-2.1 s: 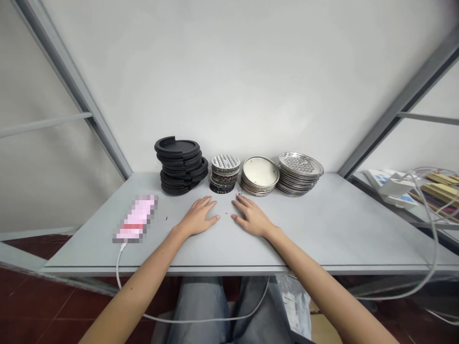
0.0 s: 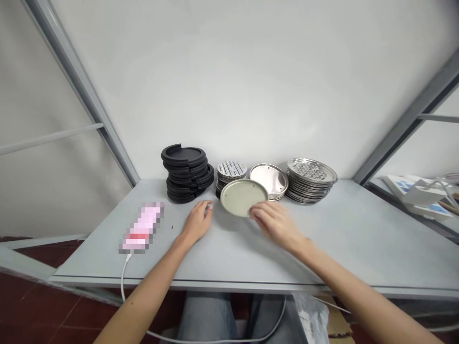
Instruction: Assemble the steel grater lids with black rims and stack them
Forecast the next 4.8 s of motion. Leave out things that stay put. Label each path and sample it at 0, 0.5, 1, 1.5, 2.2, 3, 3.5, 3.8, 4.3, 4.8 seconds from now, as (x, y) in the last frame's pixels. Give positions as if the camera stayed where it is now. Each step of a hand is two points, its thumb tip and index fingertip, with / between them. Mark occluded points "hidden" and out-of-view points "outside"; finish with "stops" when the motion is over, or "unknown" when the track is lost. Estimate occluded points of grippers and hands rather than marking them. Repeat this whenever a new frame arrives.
round shallow metal tray: (243, 198) (230, 219) (229, 220) (228, 221) (238, 222) (233, 220) stops
left hand: (211, 206)/(214, 203) (207, 211)/(214, 210) (210, 214)/(215, 208) (214, 216)/(215, 207) (226, 211)/(229, 204) (224, 238)/(226, 202) stops
right hand: (254, 215)/(250, 214) (242, 236)/(240, 237) (249, 206)/(241, 204) (248, 208)/(239, 204) (245, 209)/(241, 206) (250, 220)/(247, 204) (250, 240)/(246, 202) (250, 239)/(246, 204) (248, 232)/(246, 204) (250, 212)/(245, 205)

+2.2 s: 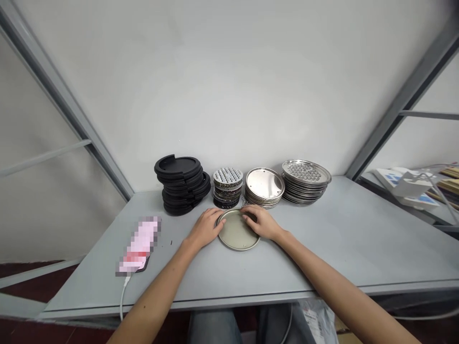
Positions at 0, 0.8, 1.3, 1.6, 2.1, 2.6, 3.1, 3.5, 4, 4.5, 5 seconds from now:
left hand: (225, 220)/(228, 212) (225, 248)/(224, 211) (225, 250)/(224, 212) (226, 250)/(225, 213) (226, 250)/(225, 213) (226, 249)/(224, 211) (220, 223)/(218, 207) (218, 217)/(216, 207) (223, 186)/(224, 181) (222, 183)/(224, 184) (223, 181)/(226, 181)
right hand: (244, 216)/(240, 213) (250, 227)/(246, 211) (251, 248)/(245, 209) (251, 248)/(245, 210) (249, 240)/(244, 211) (249, 220)/(244, 212) stops

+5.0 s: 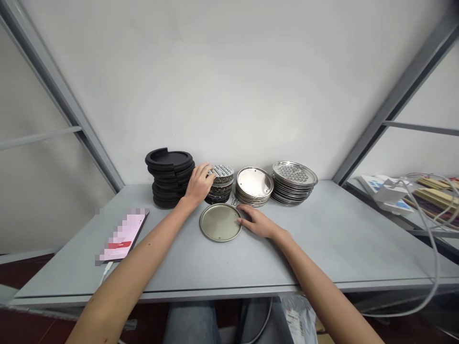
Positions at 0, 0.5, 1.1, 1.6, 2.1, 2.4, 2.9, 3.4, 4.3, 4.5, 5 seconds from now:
small spiked steel grater disc: (219, 171) (216, 167) (228, 180) (224, 217) (227, 221) (226, 220) (221, 209) (223, 206) (225, 213) (224, 216) (224, 217)
left hand: (213, 177)/(217, 178) (214, 171)/(217, 173) (217, 191)/(223, 188) (210, 222)/(217, 221) (211, 227)/(219, 227) (212, 226)/(216, 227) (207, 213)/(210, 214) (207, 216)/(205, 204) (207, 224)/(209, 213) stops
right hand: (238, 219)/(235, 209) (238, 220)/(235, 209) (241, 216)/(237, 203) (246, 209)/(239, 205) (233, 234)/(230, 206) (233, 238)/(230, 209) (238, 212)/(235, 212) (242, 207)/(239, 208) (243, 212)/(239, 208) stops

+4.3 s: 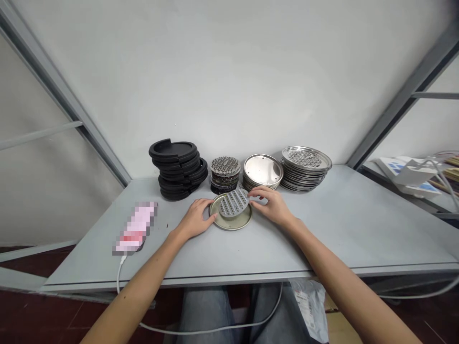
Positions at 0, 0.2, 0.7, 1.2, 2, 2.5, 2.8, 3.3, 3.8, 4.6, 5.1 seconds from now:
small spiked steel grater disc: (234, 203) (232, 205) (232, 207) (232, 210) (232, 211) (231, 215) stops
left hand: (215, 214)/(217, 203) (216, 214)/(216, 203) (217, 215)/(217, 205) (222, 224)/(218, 205) (222, 224)/(218, 204) (224, 232)/(220, 204) (225, 231)/(220, 204) (225, 231)/(220, 204) (225, 230)/(228, 211) stops
right hand: (252, 201)/(248, 198) (251, 204)/(246, 194) (249, 201)/(245, 196) (248, 209)/(244, 200) (255, 210)/(243, 200) (246, 209)/(240, 204) (249, 208)/(241, 199) (247, 210)/(240, 205) (247, 209)/(240, 204) (244, 202)/(239, 202) (249, 200)/(249, 205)

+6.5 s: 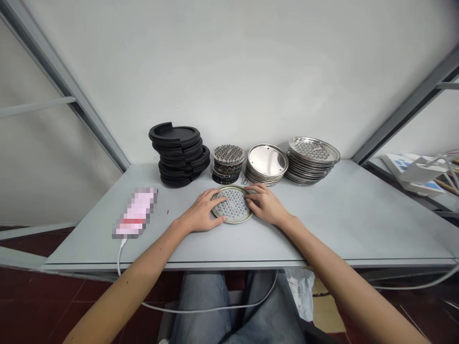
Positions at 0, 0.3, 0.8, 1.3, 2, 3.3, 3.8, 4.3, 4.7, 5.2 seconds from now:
left hand: (225, 219)/(229, 199) (225, 218)/(228, 198) (225, 219)/(228, 199) (225, 219)/(227, 199) (245, 204)/(242, 192) (245, 208)/(244, 194) (244, 208)/(244, 195) (243, 208)/(243, 193) (241, 204)/(242, 189) (223, 221)/(222, 182)
right hand: (249, 201)/(241, 200) (247, 201)/(240, 201) (249, 197)/(243, 189) (250, 198)/(245, 195) (252, 200)/(244, 197) (248, 198)/(241, 197) (248, 202)/(240, 198) (246, 201)/(241, 202) (249, 199)/(241, 197) (254, 195)/(245, 185)

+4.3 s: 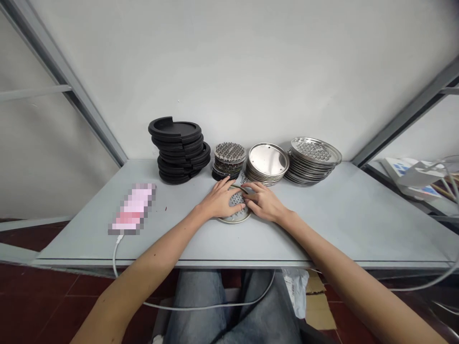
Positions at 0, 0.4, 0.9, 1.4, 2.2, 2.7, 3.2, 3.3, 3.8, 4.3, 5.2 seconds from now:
large perforated steel lid: (316, 150) (316, 150) (316, 150) (316, 150) (316, 150) (316, 150) (316, 150) (316, 150) (316, 149) (316, 149) (238, 166)
left hand: (243, 206)/(242, 192) (241, 203)/(242, 188) (222, 219)/(222, 180) (225, 224)/(225, 179) (222, 224)/(223, 181) (222, 221)/(223, 182) (223, 219)/(221, 179) (223, 218)/(222, 181) (225, 217)/(224, 184) (224, 218)/(224, 188) (223, 197)/(212, 172)
right hand: (246, 200)/(240, 201) (249, 198)/(241, 196) (254, 194)/(245, 183) (254, 190)/(248, 183) (250, 194)/(245, 192) (250, 194)/(244, 191) (264, 185)/(258, 175) (279, 179)/(277, 165) (309, 157)/(306, 158) (315, 156)/(315, 156) (268, 169)/(268, 174)

